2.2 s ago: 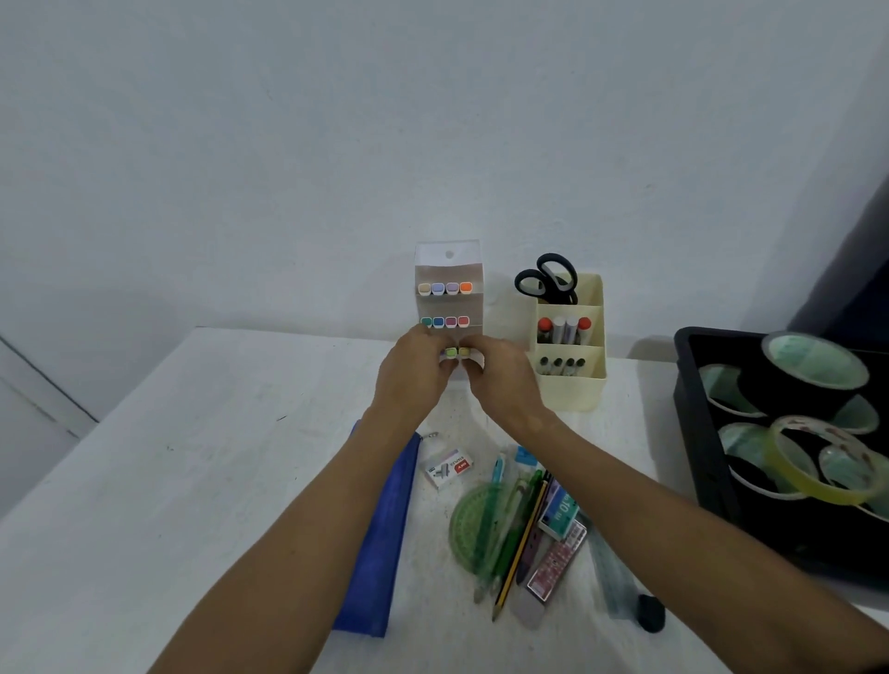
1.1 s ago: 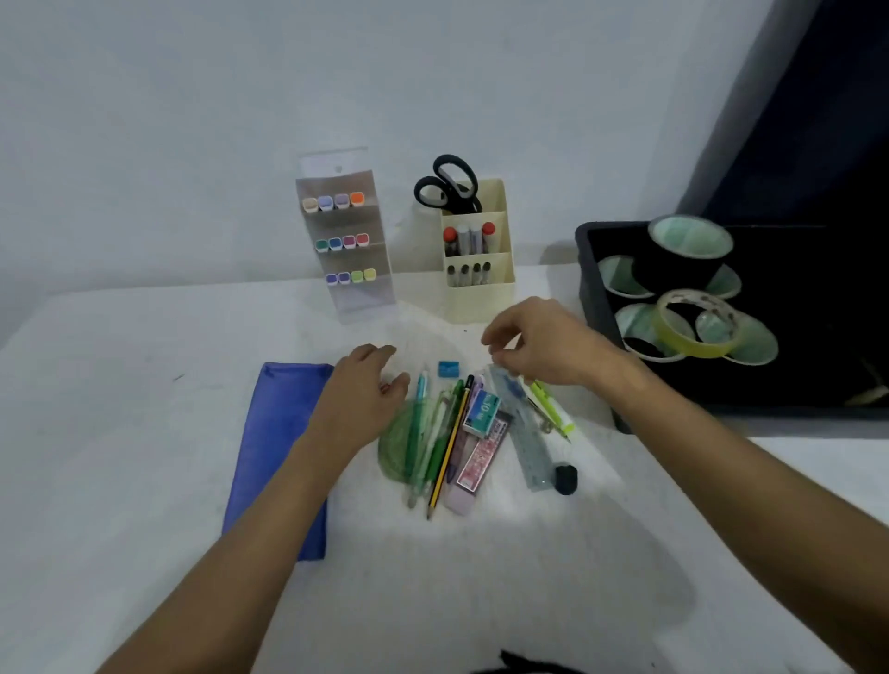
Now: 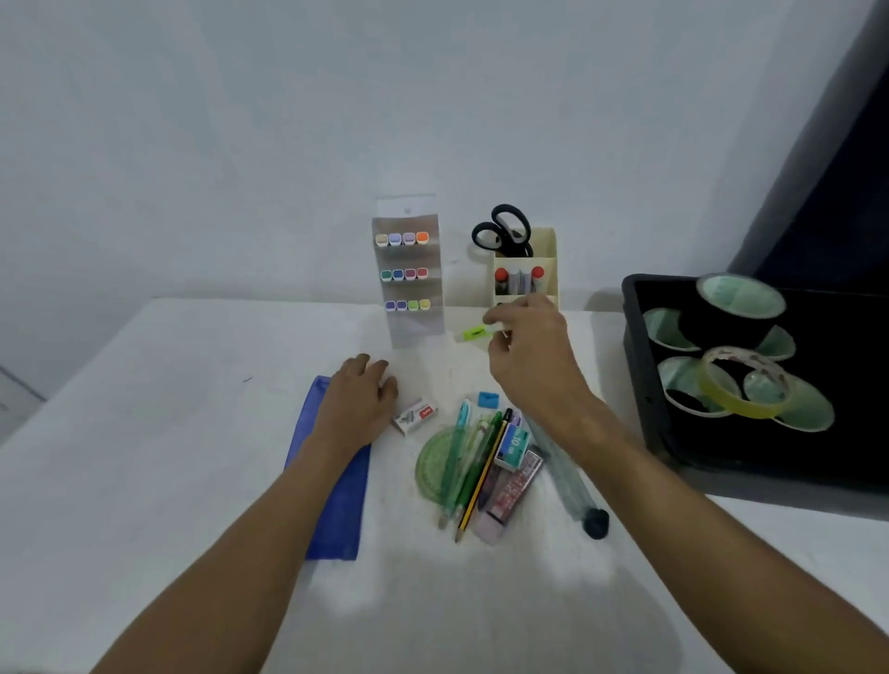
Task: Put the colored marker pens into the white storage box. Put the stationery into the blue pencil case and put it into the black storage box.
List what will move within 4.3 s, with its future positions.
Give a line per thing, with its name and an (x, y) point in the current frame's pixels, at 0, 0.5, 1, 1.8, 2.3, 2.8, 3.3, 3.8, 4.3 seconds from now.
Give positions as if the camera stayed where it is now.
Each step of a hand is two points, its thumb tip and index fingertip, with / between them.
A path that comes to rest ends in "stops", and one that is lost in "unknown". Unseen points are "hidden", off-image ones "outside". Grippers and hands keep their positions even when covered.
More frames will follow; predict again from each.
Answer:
lime green marker: (478, 333) (451, 295) (455, 307) (443, 308) (437, 305) stops
blue mesh pencil case: (333, 472) (333, 472) (333, 472) (333, 472) (333, 472) (333, 472) (351, 473) (336, 471) (363, 436)
left hand: (387, 379)/(379, 380) (387, 382)/(385, 382) (387, 383)/(385, 385) (389, 382)/(387, 377) (389, 381)/(387, 377) (385, 379)/(386, 376) (354, 372)/(363, 351) (333, 449)/(320, 428) (356, 383)/(367, 389)
right hand: (505, 329)/(489, 312) (466, 300)/(456, 284) (457, 311)/(447, 295) (446, 311)/(429, 294) (442, 305)/(435, 297) (440, 309)/(432, 294) (405, 408)/(403, 393) (384, 469)/(379, 466) (365, 411)/(370, 371)

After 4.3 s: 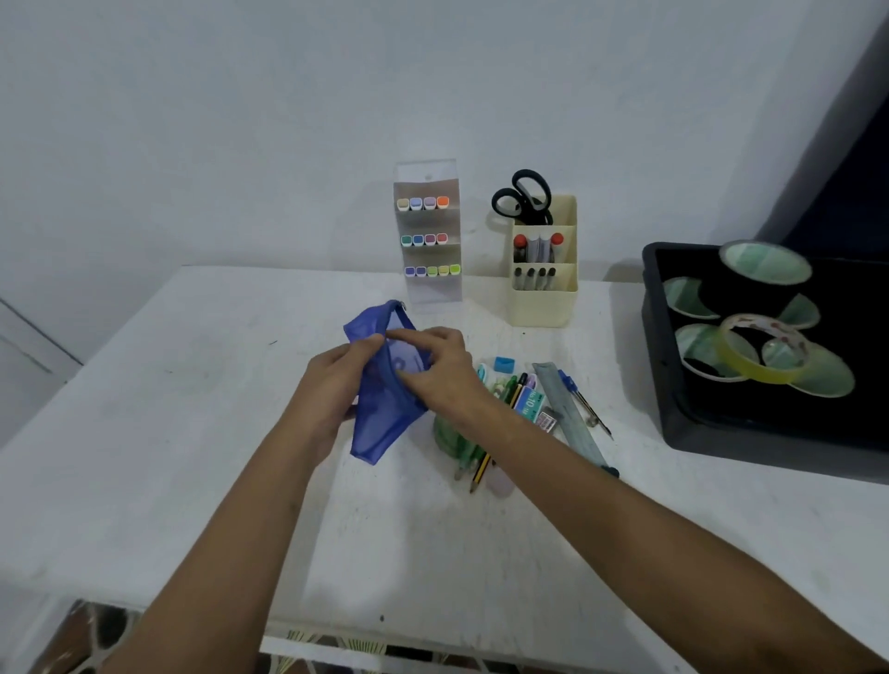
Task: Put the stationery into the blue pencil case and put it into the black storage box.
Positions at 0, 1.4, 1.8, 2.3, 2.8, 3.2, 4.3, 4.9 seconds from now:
blue mesh pencil case: (385, 382) (613, 390) (614, 390) (615, 372) (634, 379) (612, 389) (587, 393) (587, 396)
translucent gray ruler: (569, 414) (539, 398) (595, 374) (635, 366) (635, 366) (635, 366) (635, 366) hidden
green round protractor: (453, 435) (453, 435) (453, 435) (453, 435) (453, 435) (453, 435) (464, 367) (577, 395)
metal compass with blue top: (583, 402) (583, 402) (580, 395) (576, 387) (573, 379) (531, 383) (537, 416) (537, 416)
left hand: (377, 340)/(387, 347) (534, 396)/(526, 381) (584, 351)/(588, 363) (554, 341)/(563, 344) (638, 442)/(589, 401) (556, 429)/(538, 411) (460, 370)/(450, 398) (542, 375)/(542, 390)
right hand: (386, 367)/(390, 331) (632, 339)/(617, 324) (634, 336)/(615, 325) (662, 323)/(641, 323) (662, 325)/(646, 325) (633, 332)/(620, 328) (606, 335)/(593, 332) (605, 336)/(593, 341)

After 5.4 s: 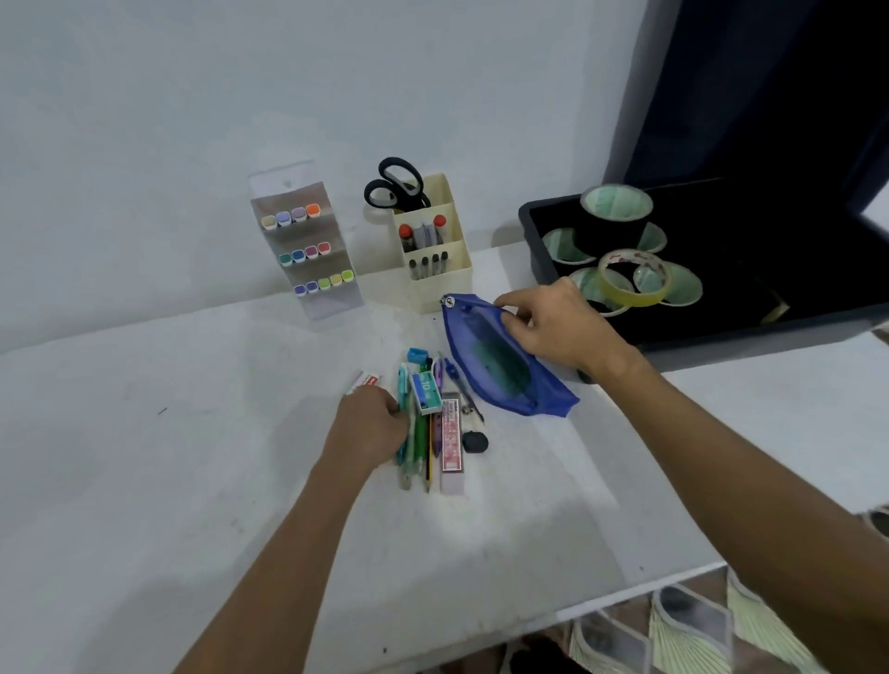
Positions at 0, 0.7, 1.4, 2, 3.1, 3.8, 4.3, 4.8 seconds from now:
blue mesh pencil case: (500, 359) (518, 363) (507, 358) (508, 356) (507, 357) (502, 359) (512, 360) (504, 360)
teal pen: (403, 410) (531, 347) (524, 337) stops
blue-green boxed eraser: (426, 392) (405, 398) (381, 404) hidden hidden (414, 397) stops
pale green and white pen: (411, 438) (411, 438) (411, 438) (420, 398) (524, 344) stops
dark green pen: (421, 431) (421, 431) (421, 431) (421, 431) (427, 410) (443, 354) (517, 331) (531, 339)
left hand: (397, 410)/(401, 426) (499, 338)/(503, 344) (391, 414)/(360, 397) (405, 416)/(409, 422) (422, 401)/(420, 415) (430, 345)/(433, 355) (494, 322)/(497, 332) (424, 386)/(415, 386)

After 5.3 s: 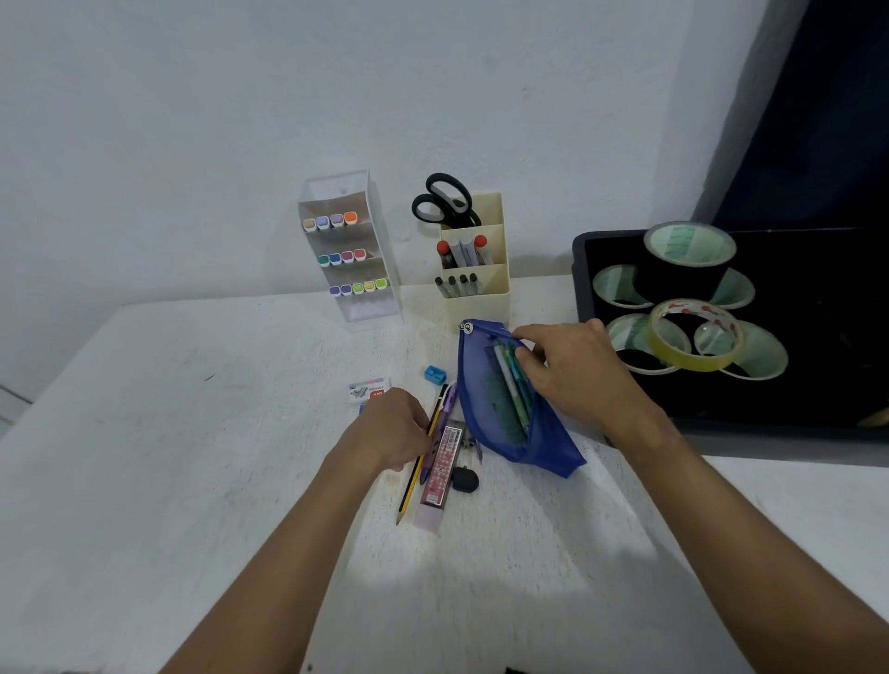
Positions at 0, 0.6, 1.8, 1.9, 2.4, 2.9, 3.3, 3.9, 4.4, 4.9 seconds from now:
yellow and black pencil: (421, 456) (449, 469) (515, 387) stops
purple pen: (438, 432) (438, 432) (438, 432) (438, 432) (438, 432) (433, 418) (497, 389) (523, 374) stops
pink pencil lead case: (442, 472) (442, 472) (442, 472) (442, 472) (442, 472) (442, 472) (442, 472) (442, 472) (444, 473) (455, 387)
left hand: (433, 443)/(426, 435) (420, 413)/(410, 417) (508, 362)/(513, 373) (505, 372)/(516, 375) (434, 399)/(423, 406) (442, 388)/(428, 408) (500, 364)/(495, 384) (446, 421)/(438, 412) (470, 454)/(435, 454) (465, 351)/(457, 379)
right hand: (518, 336)/(509, 333) (523, 335)/(517, 340) (527, 332)/(521, 336) (526, 332)/(520, 337) (536, 329)/(529, 323) (529, 332)/(522, 330) (529, 331)/(522, 340) (529, 333)/(519, 343) (526, 334)/(520, 346) (534, 331)/(529, 348)

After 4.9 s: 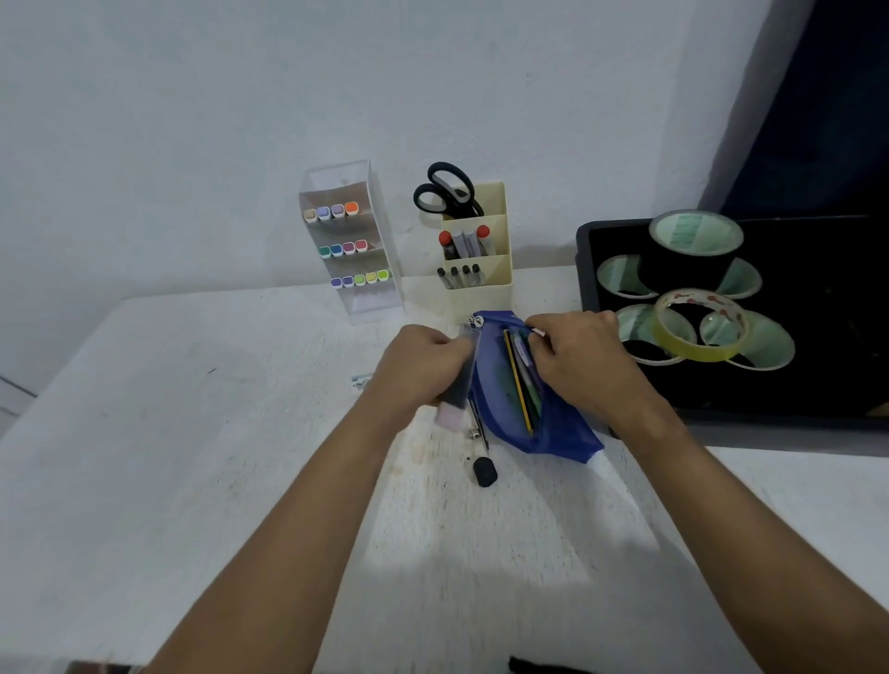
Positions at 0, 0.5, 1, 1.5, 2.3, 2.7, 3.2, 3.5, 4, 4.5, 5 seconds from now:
pink pencil lead case: (458, 378) (503, 380) (505, 389) stops
metal compass with blue top: (478, 424) (478, 424) (475, 416) (475, 425) (518, 377) (522, 377) (522, 377) (522, 377) hidden hidden hidden
small blue sharpener: (437, 366) (437, 366) (437, 366) (437, 366) (437, 366) (437, 366) (446, 367) (450, 367) (508, 335) hidden hidden
left hand: (468, 342)/(460, 370) (497, 377)/(512, 369) (478, 409)/(464, 417) (475, 416)/(469, 425) (504, 374)/(514, 383) (423, 364)/(430, 354) (451, 366)/(442, 354) (460, 370)/(446, 375) (520, 354)/(518, 350) (487, 369)/(496, 341) (492, 464)/(472, 446)
right hand: (537, 322)/(532, 339) (535, 323)/(529, 335) (533, 321)/(523, 324) (534, 322)/(524, 324) (534, 322)/(526, 327) (528, 324)/(520, 327) (522, 326)/(520, 330) (521, 325)/(520, 335) (531, 324)/(527, 341) (528, 324)/(526, 337) (519, 328)/(519, 329)

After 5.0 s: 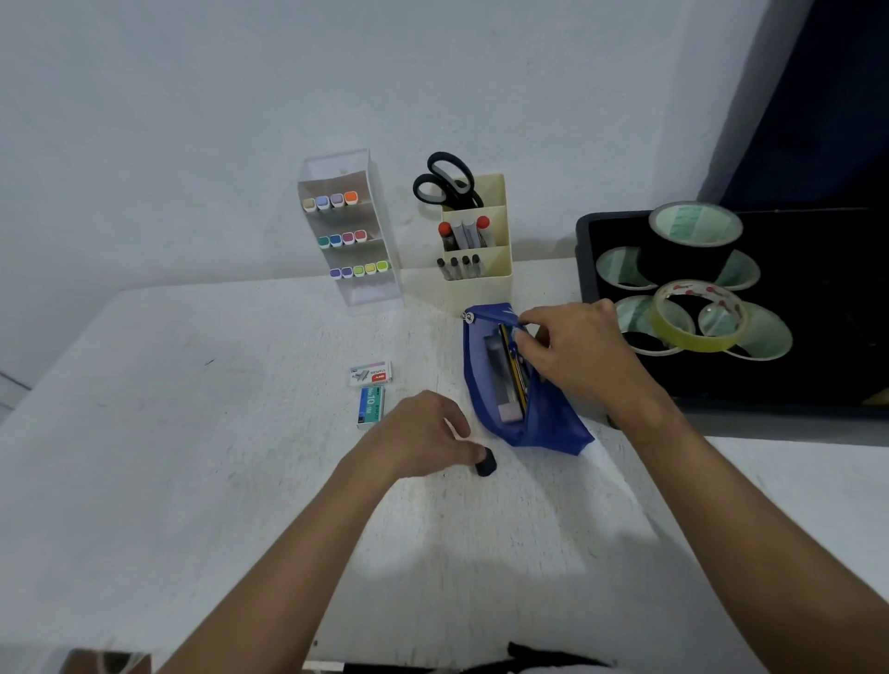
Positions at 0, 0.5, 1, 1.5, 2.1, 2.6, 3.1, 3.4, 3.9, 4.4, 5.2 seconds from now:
blue mesh pencil case: (518, 382) (518, 381) (523, 381) (521, 380) (461, 399) (462, 406) (462, 408) (476, 374) (451, 407) (439, 399) (449, 387)
small black eraser: (485, 463) (462, 404) hidden hidden hidden hidden hidden hidden hidden hidden hidden
left hand: (492, 453)/(471, 436) (473, 404)/(456, 411) (478, 385)/(494, 375) (474, 354)/(478, 367) (441, 328)/(435, 291) (452, 301)/(463, 294) (443, 301)/(450, 298) (450, 377)/(462, 381) (466, 390)/(452, 374) (425, 363)/(446, 355) (447, 381)/(450, 370)
right hand: (519, 318)/(519, 320) (522, 314)/(521, 324) (528, 313)/(526, 324) (526, 318)/(526, 330) (472, 309)/(463, 311) (467, 300)/(440, 305) (460, 307)/(443, 316) (492, 276)/(481, 281) (457, 298)/(445, 295) (427, 365)/(445, 351) (447, 382)/(448, 367)

